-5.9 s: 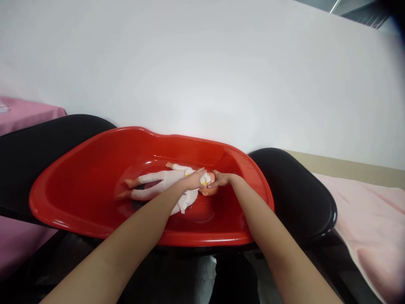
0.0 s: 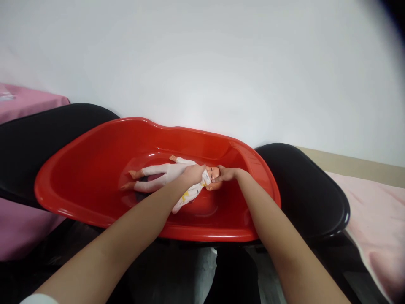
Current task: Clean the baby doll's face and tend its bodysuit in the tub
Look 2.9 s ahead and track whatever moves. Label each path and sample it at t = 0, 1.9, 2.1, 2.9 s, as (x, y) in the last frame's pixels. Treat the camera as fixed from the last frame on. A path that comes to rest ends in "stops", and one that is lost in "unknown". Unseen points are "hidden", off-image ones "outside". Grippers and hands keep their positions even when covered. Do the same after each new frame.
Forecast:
white cloth with yellow print: hidden (191, 181) (189, 183) (183, 188)

